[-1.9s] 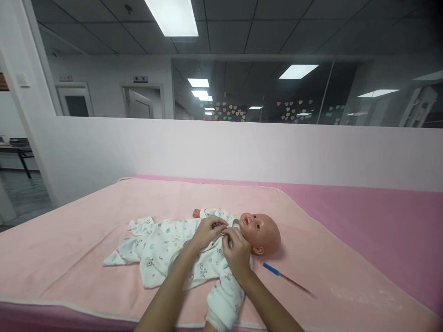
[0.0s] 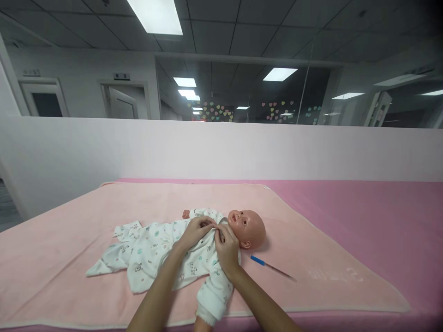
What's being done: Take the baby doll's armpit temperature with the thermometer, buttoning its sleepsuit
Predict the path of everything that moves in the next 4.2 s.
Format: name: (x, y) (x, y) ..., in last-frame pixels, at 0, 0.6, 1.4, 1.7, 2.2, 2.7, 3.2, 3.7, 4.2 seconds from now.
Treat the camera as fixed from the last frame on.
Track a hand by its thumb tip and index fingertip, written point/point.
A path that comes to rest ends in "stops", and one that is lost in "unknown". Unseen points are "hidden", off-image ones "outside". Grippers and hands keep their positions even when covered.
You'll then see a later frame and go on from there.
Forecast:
left hand: (215, 224)/(217, 225) (217, 232)/(219, 225) (214, 230)/(217, 232) (213, 230)/(215, 224) (203, 248)/(205, 235) (203, 247)/(207, 237) (205, 247)/(207, 236) (202, 248)/(205, 237) (201, 241)/(203, 233)
right hand: (219, 231)/(213, 227) (219, 230)/(215, 227) (222, 233)/(216, 231) (218, 235)/(215, 231) (220, 237)/(219, 234) (220, 236)/(219, 235) (223, 234)/(220, 232) (221, 236)/(220, 233) (208, 236)/(203, 235)

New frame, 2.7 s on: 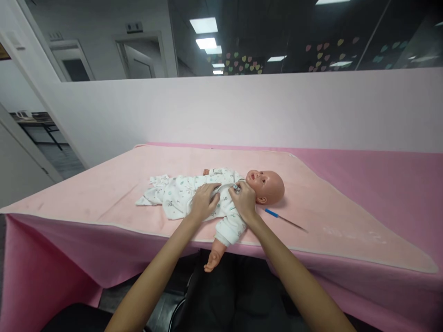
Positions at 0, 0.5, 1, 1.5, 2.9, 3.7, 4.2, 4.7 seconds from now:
left hand: (219, 194)/(222, 186) (220, 194)/(223, 186) (217, 194)/(221, 187) (217, 190)/(219, 184) (217, 192)/(220, 188) (205, 197)/(207, 194) stops
right hand: (235, 188)/(234, 187) (237, 186)/(234, 185) (235, 187)/(235, 185) (223, 186)/(219, 186) (225, 187)/(220, 186) (209, 193)/(208, 194) stops

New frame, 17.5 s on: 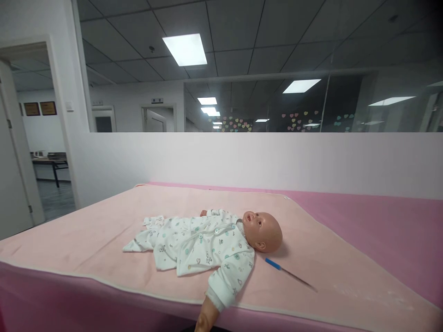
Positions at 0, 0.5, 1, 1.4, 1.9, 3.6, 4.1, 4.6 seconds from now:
thermometer with blue end: (290, 274) (290, 274) (290, 274) (290, 276) (278, 260) (274, 279) stops

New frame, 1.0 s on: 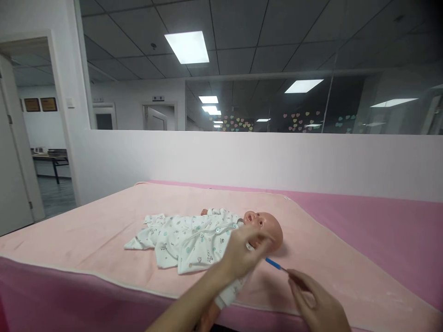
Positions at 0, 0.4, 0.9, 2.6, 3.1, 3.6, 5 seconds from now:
thermometer with blue end: (286, 271) (289, 275) (278, 259) (274, 278) (275, 282) stops
left hand: (268, 243)/(273, 243) (241, 225)/(242, 227) (231, 228)/(233, 226) (232, 229)/(235, 230) (231, 229)/(236, 229) (233, 229)/(236, 226) (228, 226)/(231, 227)

